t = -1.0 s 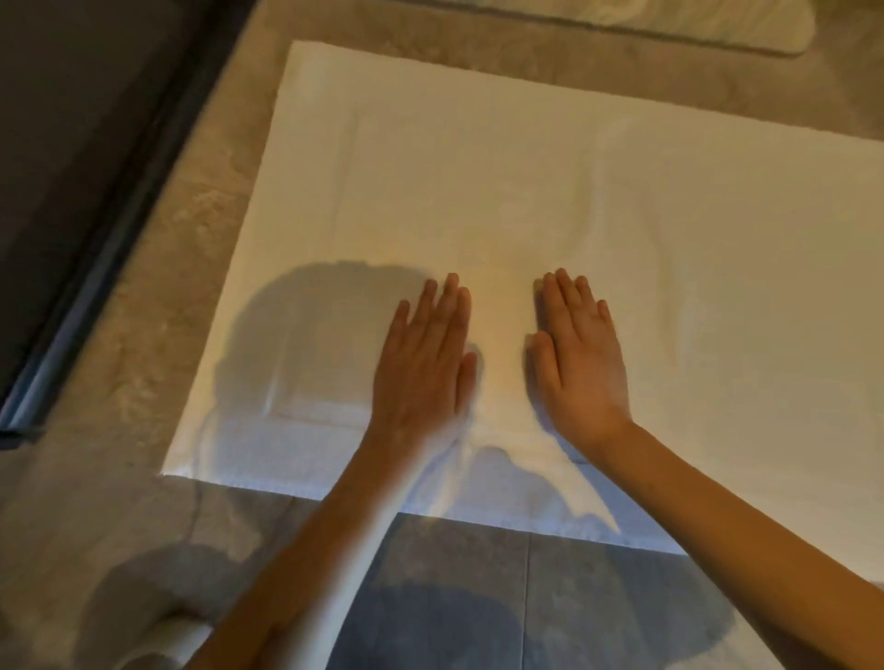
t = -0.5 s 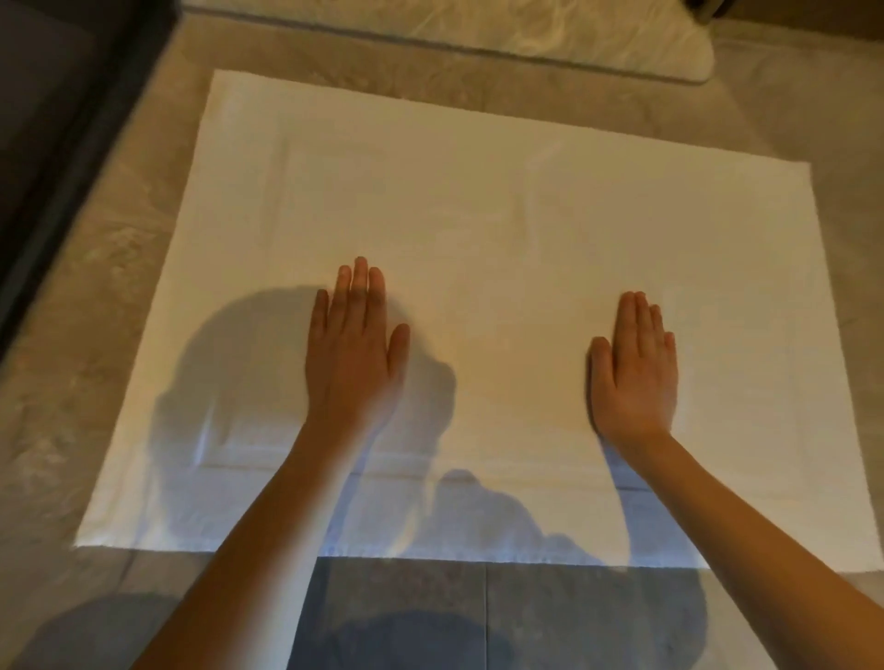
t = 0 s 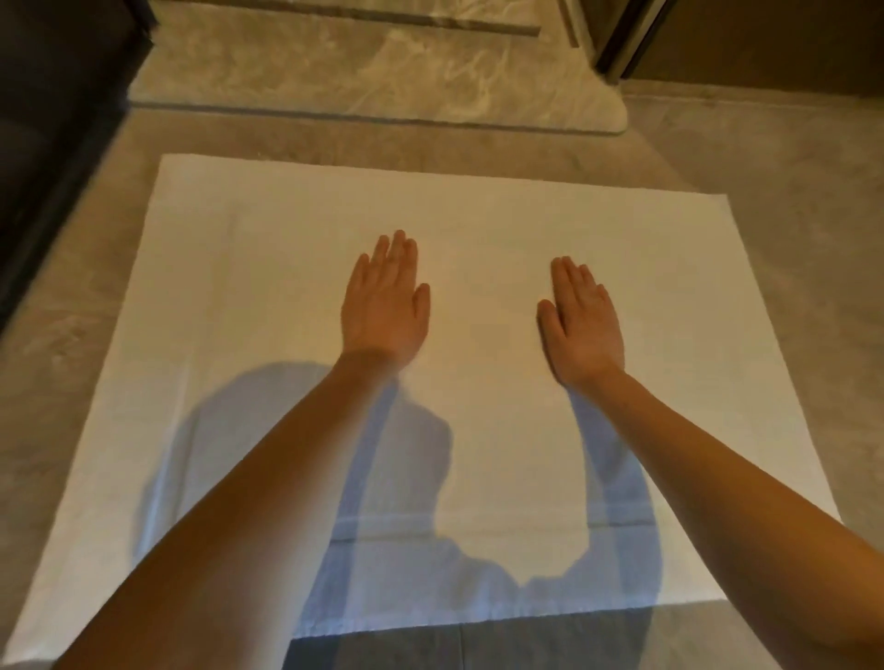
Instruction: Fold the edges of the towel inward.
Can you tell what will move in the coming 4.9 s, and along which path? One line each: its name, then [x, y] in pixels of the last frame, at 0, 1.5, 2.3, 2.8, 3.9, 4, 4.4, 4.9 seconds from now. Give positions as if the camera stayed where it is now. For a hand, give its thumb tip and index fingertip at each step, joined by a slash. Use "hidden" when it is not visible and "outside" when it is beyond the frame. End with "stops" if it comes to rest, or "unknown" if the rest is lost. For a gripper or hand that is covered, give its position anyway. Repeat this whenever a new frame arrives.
white towel: [442, 362] [462, 368] [459, 373] [391, 353] [399, 358] [393, 355] [407, 348] [469, 360]
left hand: [422, 286]/[408, 241] [317, 406]/[301, 355] [250, 436]/[218, 379] [558, 395]/[551, 345] [553, 398]/[548, 350] [555, 396]/[548, 347] [537, 406]/[536, 359] [520, 423]/[516, 370]
right hand: [546, 303]/[558, 266] [521, 390]/[537, 342] [362, 441]/[364, 383] [592, 412]/[598, 367] [595, 317]/[603, 280] [645, 317]/[660, 285] [566, 423]/[579, 377] [563, 421]/[576, 375]

